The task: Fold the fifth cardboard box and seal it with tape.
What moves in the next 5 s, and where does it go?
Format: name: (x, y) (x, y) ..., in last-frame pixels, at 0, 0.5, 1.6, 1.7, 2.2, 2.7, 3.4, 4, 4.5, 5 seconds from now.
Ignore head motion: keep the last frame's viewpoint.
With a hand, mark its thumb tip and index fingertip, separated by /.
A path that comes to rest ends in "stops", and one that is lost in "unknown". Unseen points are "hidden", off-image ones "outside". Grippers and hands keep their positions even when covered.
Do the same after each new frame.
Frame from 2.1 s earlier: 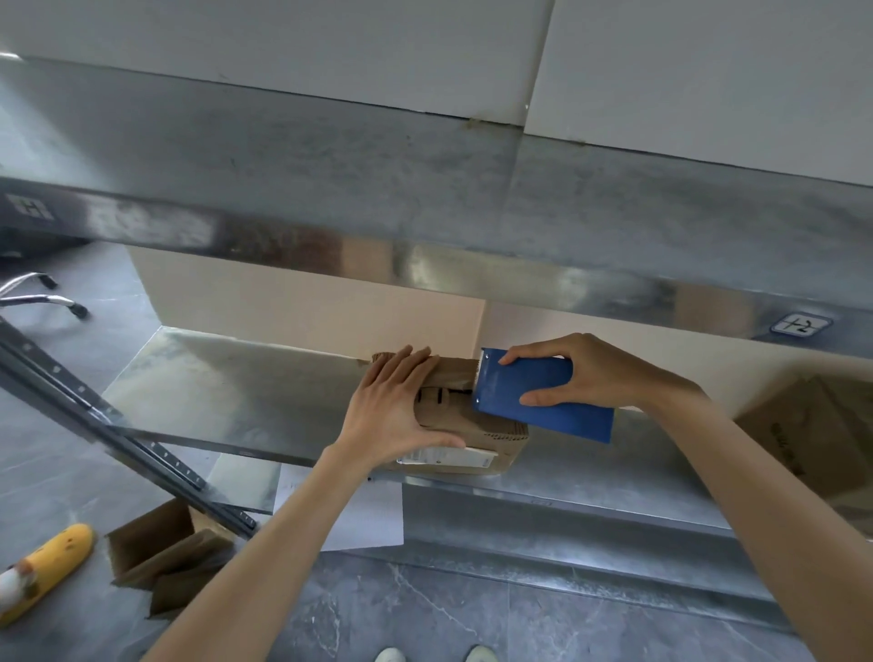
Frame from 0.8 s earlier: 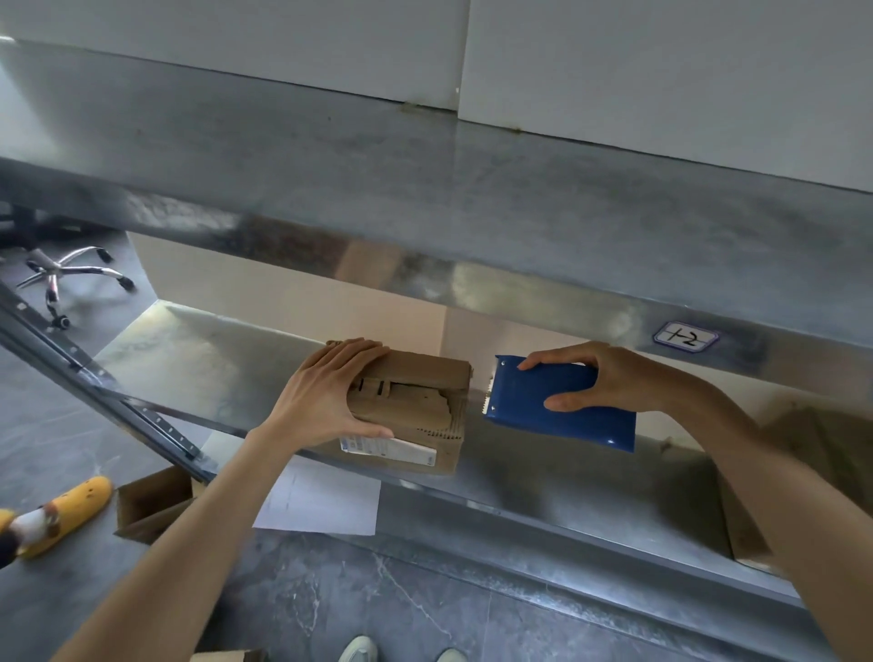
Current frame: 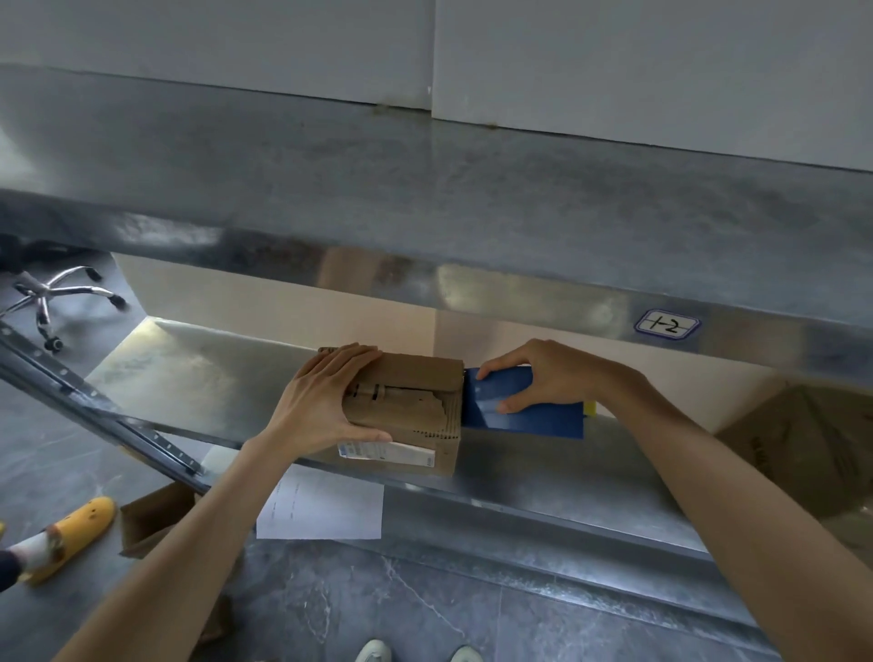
blue tape dispenser: (522, 401) (515, 425) (535, 420) stops
left hand: (394, 434)/(377, 350) (384, 432)/(376, 345) (370, 429)/(367, 351) (364, 431)/(368, 356) (364, 430)/(370, 357) (363, 432)/(368, 355) (361, 431)/(363, 356) (364, 432)/(352, 352) (338, 406)/(330, 354) (359, 409)/(348, 368)
right hand: (491, 409)/(472, 378) (515, 432)/(506, 391) (412, 374)/(410, 342) (405, 385)/(398, 354) (404, 388)/(403, 353) (398, 397)/(392, 358) (394, 403)/(394, 363) (425, 377)/(432, 346) (405, 426)/(424, 383) (382, 429)/(384, 400)

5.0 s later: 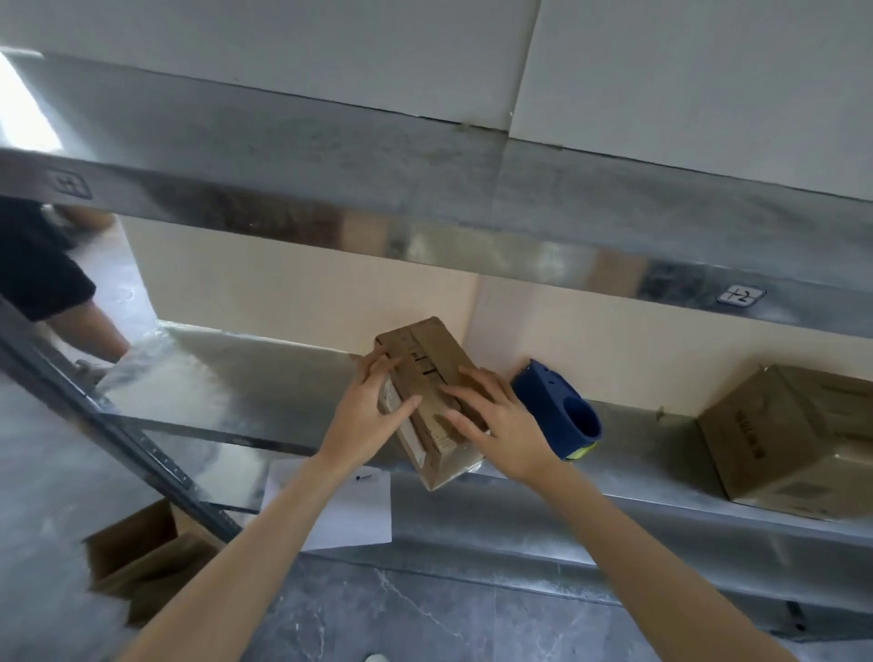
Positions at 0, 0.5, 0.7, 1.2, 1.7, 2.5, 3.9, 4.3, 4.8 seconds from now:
blue tape dispenser: (558, 410) (548, 411) (552, 409) (552, 408) (559, 409) (518, 430) (565, 465) (565, 466) (557, 463)
left hand: (420, 396)/(405, 360) (424, 394)/(384, 361) (423, 407)/(378, 378) (425, 412)/(377, 384) (423, 412)/(381, 380) (425, 409)/(426, 365) (416, 455)/(430, 445) (423, 451)/(435, 435) (423, 452)/(441, 429)
right hand: (451, 411)/(442, 387) (543, 405)/(543, 367) (538, 422)/(537, 376) (547, 418)/(537, 370) (555, 416)/(545, 371) (511, 449)/(482, 402) (561, 484)/(529, 435) (557, 482)/(523, 434) (549, 477)/(517, 430)

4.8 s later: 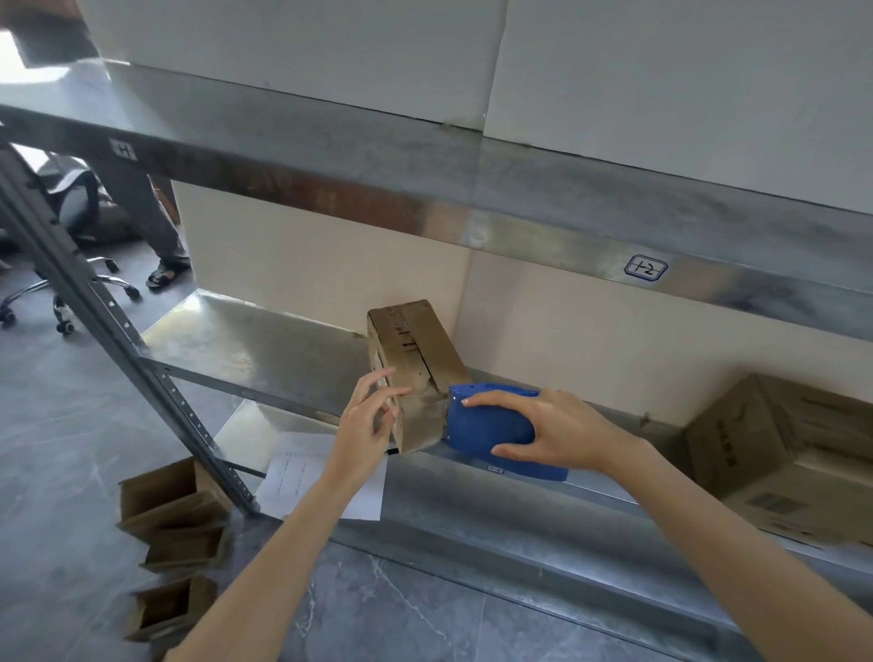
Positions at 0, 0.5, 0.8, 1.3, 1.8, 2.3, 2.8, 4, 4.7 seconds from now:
blue tape dispenser: (503, 429) (490, 418) (491, 414) (490, 412) (453, 409) (454, 388) (487, 377) (500, 387) (505, 395)
left hand: (392, 413)/(410, 393) (396, 401)/(404, 389) (407, 424)/(405, 387) (435, 427)/(414, 384) (376, 414)/(377, 379) (382, 410)/(378, 357) (392, 410)/(378, 355) stops
right hand: (490, 437)/(465, 391) (487, 432)/(463, 385) (488, 431)/(464, 383) (487, 428)/(465, 380) (455, 436)/(422, 389) (455, 420)/(424, 374) (479, 418)/(449, 376) (479, 410)/(455, 366) (491, 408)/(488, 363)

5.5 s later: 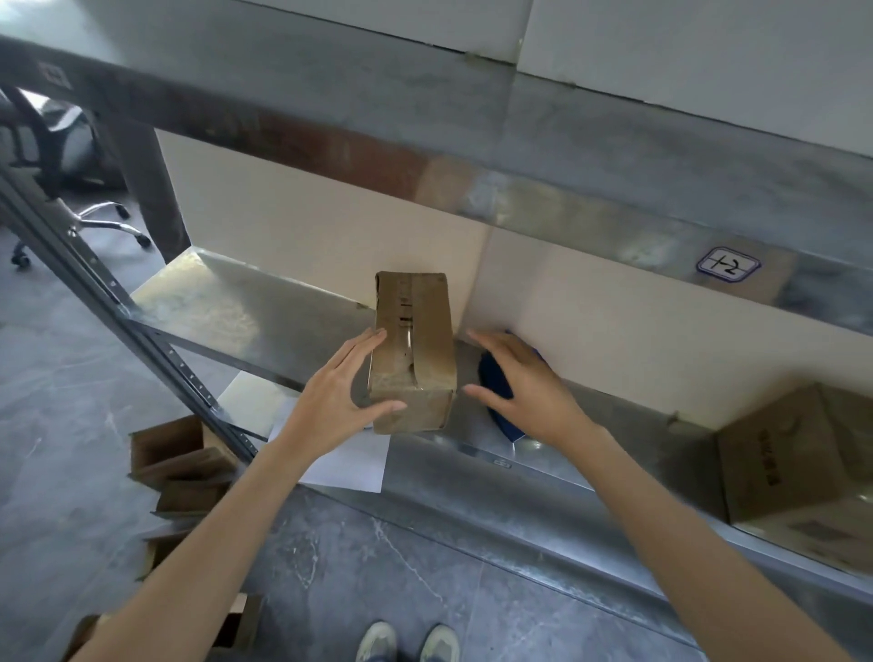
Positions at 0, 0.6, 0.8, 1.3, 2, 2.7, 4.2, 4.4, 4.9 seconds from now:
small cardboard box: (412, 351) (410, 348) (409, 345) (411, 346) (412, 345) (403, 343) (379, 344) stops
left hand: (408, 402)/(384, 329) (403, 395)/(387, 340) (406, 394)/(387, 341) (378, 374)/(385, 341) (362, 379)/(384, 340) (399, 402)/(381, 338) (343, 341)/(332, 312) (371, 341)/(351, 285) (383, 361)/(362, 284)
right hand: (469, 384)/(472, 329) (421, 393)/(431, 351) (414, 391)/(430, 354) (434, 366)/(430, 353) (461, 376)/(430, 349) (432, 366)/(425, 355) (431, 387)/(443, 338) (419, 385)/(441, 327) (408, 380)/(436, 324)

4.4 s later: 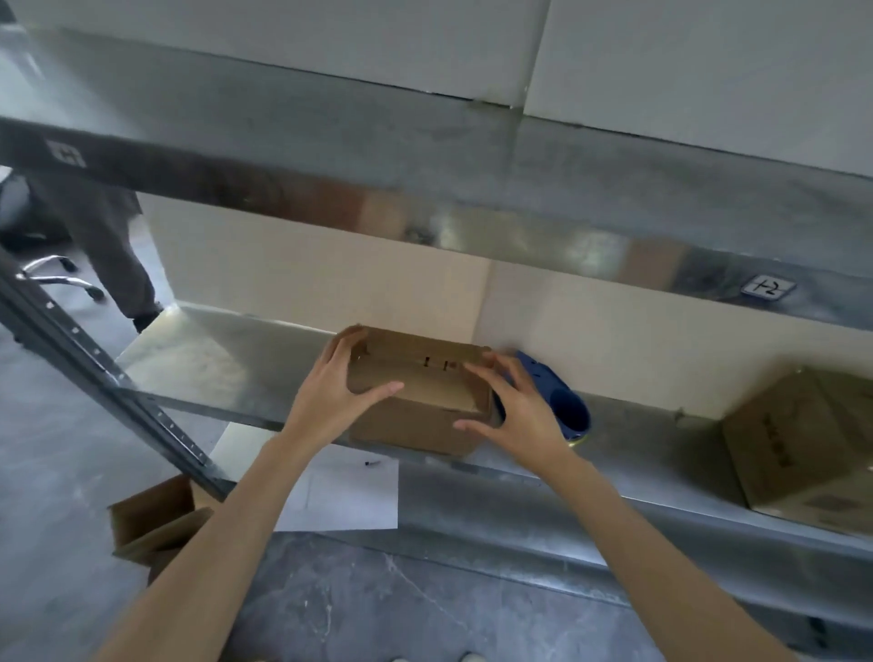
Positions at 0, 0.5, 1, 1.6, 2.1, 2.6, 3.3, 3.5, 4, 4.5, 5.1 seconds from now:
small cardboard box: (416, 388) (409, 380) (419, 385) (462, 407) (539, 431) (536, 414) (533, 447) stops
blue tape dispenser: (552, 399) (552, 399) (552, 399) (540, 403) (544, 405) (571, 410) (542, 413) (539, 450) (539, 468) (605, 447) (626, 437)
left hand: (402, 382)/(370, 328) (415, 401)/(378, 324) (411, 401)/(392, 339) (405, 409)/(369, 354) (493, 435)/(434, 388) (464, 442)/(451, 392) (449, 404)/(445, 370) (434, 418)/(457, 381) (433, 436)/(465, 408) (414, 432)/(417, 405) (440, 444)/(446, 407)
right hand: (454, 420)/(465, 358) (440, 416)/(457, 356) (468, 428)/(475, 375) (518, 421)/(527, 369) (538, 417)/(533, 360) (563, 426)/(547, 365) (524, 425)/(510, 374) (529, 470)/(495, 421) (534, 494)/(499, 442) (599, 463)/(568, 421) (615, 447)/(590, 402)

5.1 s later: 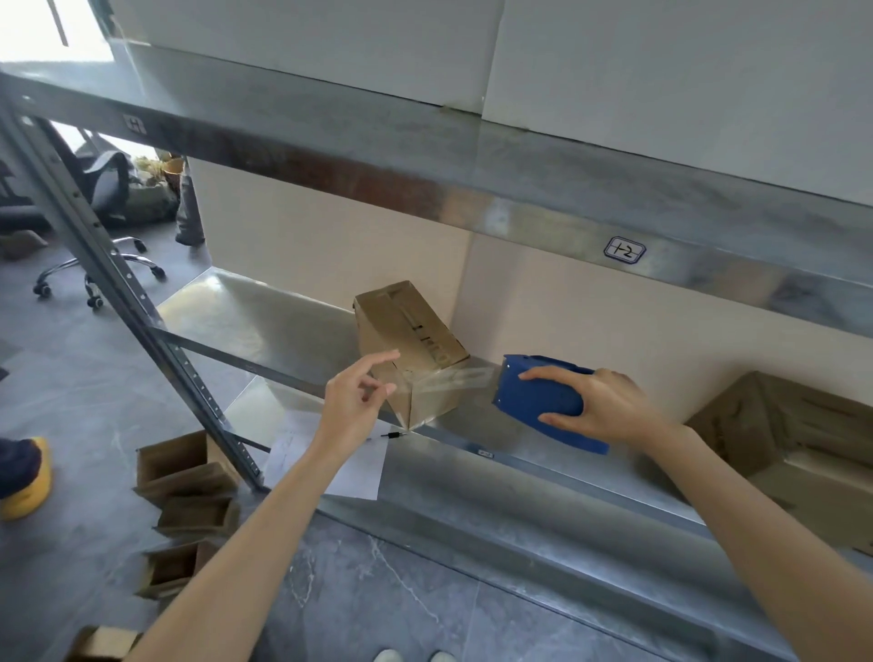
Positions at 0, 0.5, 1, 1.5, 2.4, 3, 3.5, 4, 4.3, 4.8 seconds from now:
small cardboard box: (411, 354) (410, 343) (410, 336) (407, 334) (384, 342) (403, 338) (399, 331) stops
blue tape dispenser: (551, 401) (550, 398) (549, 399) (545, 401) (501, 391) (536, 398) (489, 376) (485, 363) (509, 387) (492, 388)
left hand: (391, 388)/(398, 357) (400, 383)/(409, 363) (397, 377)/(405, 367) (403, 391)/(402, 362) (383, 399)/(376, 356) (386, 395)/(379, 355) (386, 394)/(379, 354) (384, 396)/(379, 355) (382, 396)/(379, 356) (388, 389)/(383, 349)
right hand: (541, 409)/(524, 368) (541, 407)/(524, 366) (539, 408)/(522, 367) (536, 412)/(521, 370) (493, 405)/(472, 368) (530, 412)/(506, 373) (474, 399)/(461, 360) (460, 373)/(455, 336) (501, 399)/(497, 360) (461, 365)/(465, 328)

